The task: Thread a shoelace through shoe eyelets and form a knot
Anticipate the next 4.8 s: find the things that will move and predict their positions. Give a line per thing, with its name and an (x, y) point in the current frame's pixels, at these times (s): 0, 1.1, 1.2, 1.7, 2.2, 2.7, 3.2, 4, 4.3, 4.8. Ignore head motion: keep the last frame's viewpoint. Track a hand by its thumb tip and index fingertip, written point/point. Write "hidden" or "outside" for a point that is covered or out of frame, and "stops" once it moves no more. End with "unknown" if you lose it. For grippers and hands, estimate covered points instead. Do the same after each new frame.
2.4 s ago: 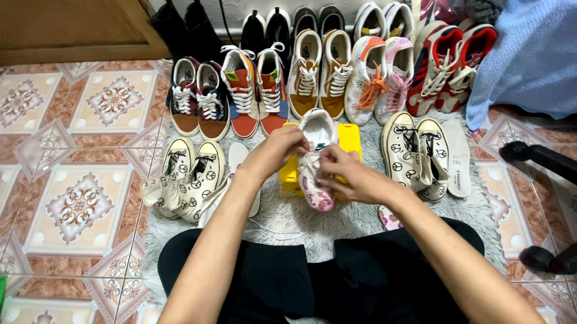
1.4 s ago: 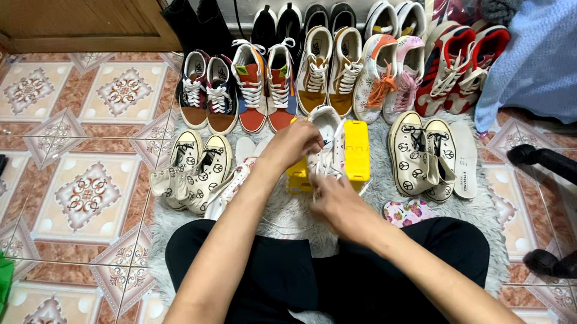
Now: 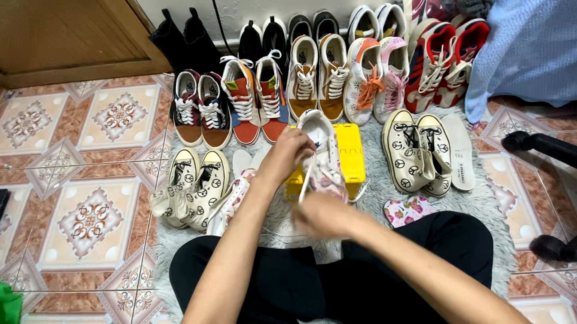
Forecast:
white sneaker with pink floral print: (325, 160) (324, 158) (325, 157) (326, 157) (327, 163) (332, 165) stops
white shoelace: (311, 173) (324, 170) (325, 169) (324, 166) (330, 166) (349, 175) (328, 205) (329, 183) (324, 176) (327, 174)
left hand: (314, 152)/(312, 153) (315, 174)/(316, 163) (314, 170)/(314, 163) (313, 166)/(314, 159) (307, 175)/(322, 148) (312, 159)/(341, 146) (268, 198)/(302, 219) (308, 176)/(301, 170) (314, 173)/(315, 170) (319, 169)/(319, 167)
right hand: (300, 224)/(308, 223) (332, 156)/(337, 157) (334, 157)/(339, 157) (332, 163)/(331, 164) (346, 155)/(353, 169) (391, 206)/(367, 213) (336, 242)/(325, 243) (332, 197)/(334, 200) (332, 168)/(325, 168) (330, 168)/(322, 167)

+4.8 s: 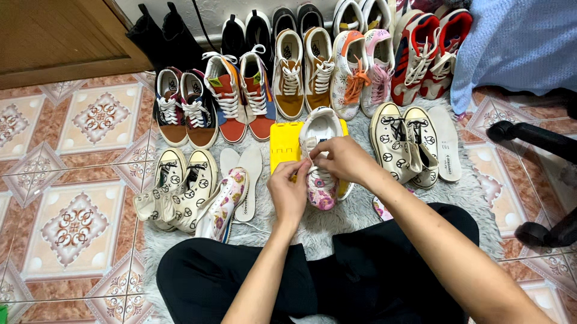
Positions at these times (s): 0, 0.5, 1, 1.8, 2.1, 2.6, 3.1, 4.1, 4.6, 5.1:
white sneaker with pink floral print: (322, 159) (320, 158) (320, 159) (322, 160) (315, 159) (317, 156) (317, 157) (309, 161) stops
white shoelace: (316, 167) (320, 167) (327, 153) (320, 168) (315, 167) (320, 163) (318, 158) (313, 169) stops
left hand: (308, 163)/(307, 160) (314, 157)/(300, 145) (305, 151)/(287, 142) (302, 166)/(311, 156) (294, 162)/(295, 161) (297, 160)/(305, 154) (318, 144)/(319, 127) (316, 138)/(315, 140) (304, 163)/(302, 153) (301, 167)/(301, 162)
right hand: (318, 161)/(310, 161) (327, 161)/(326, 159) (435, 109)/(435, 111) (324, 160)/(320, 155) (321, 158)/(316, 150) (344, 153)/(338, 140) (329, 141)/(319, 122) (326, 176)/(326, 167) (313, 175)/(323, 169) (336, 146)/(332, 154)

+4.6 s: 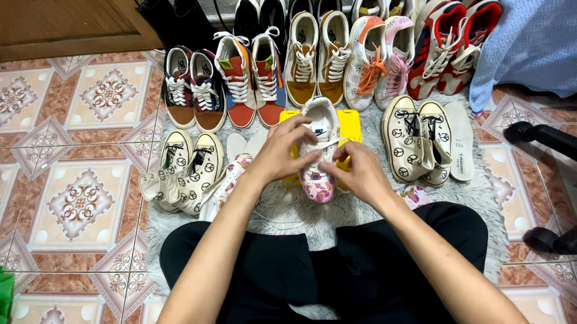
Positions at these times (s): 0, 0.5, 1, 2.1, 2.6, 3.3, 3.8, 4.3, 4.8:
white shoelace: (320, 155) (324, 155) (324, 162) (315, 161) (313, 162) (311, 162) (302, 162) (308, 164) (301, 167)
left hand: (317, 152)/(315, 142) (313, 156)/(313, 151) (317, 160)/(314, 157) (304, 163)/(308, 157) (305, 162)/(309, 158) (305, 164)/(306, 161) (289, 166)/(283, 174) (306, 156)/(305, 165) (289, 165)/(289, 169)
right hand: (325, 165)/(335, 159) (352, 137)/(346, 144) (340, 162)/(338, 152) (322, 162)/(321, 158) (308, 153)/(309, 149) (315, 154)/(314, 150) (316, 152)/(317, 151) stops

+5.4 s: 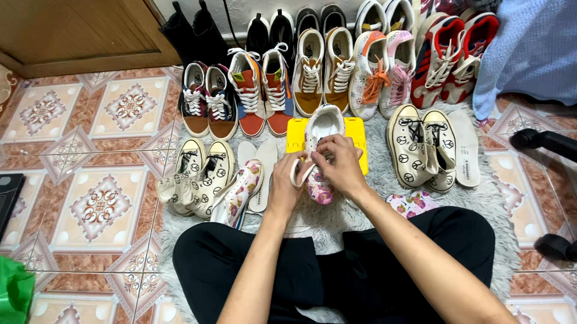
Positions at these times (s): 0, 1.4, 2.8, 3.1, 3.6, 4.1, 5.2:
white shoelace: (304, 172) (308, 166) (323, 161) (322, 156) (315, 158) (340, 159) (294, 176)
left hand: (310, 161)/(307, 161) (243, 178)/(242, 177) (324, 152)/(319, 153) (320, 149)/(316, 150) (309, 141)/(310, 138) (310, 142)/(310, 136) (270, 172)/(269, 161)
right hand: (313, 156)/(316, 155) (334, 152)/(328, 146) (326, 165)/(329, 162) (322, 165)/(323, 161) (318, 165)/(320, 164) (411, 186)/(408, 205) (286, 213)/(281, 214)

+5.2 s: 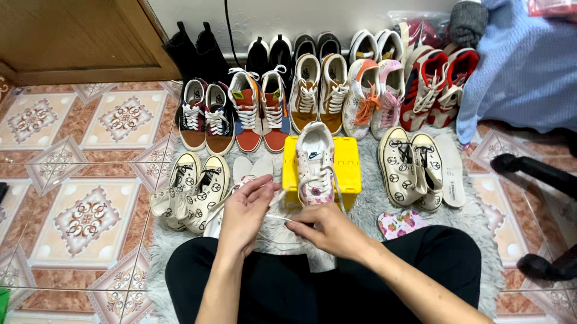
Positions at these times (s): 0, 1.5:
white shoelace: (296, 190) (315, 181)
left hand: (273, 185)/(271, 175) (311, 178)/(302, 166)
right hand: (288, 226)/(282, 227) (304, 169)/(308, 167)

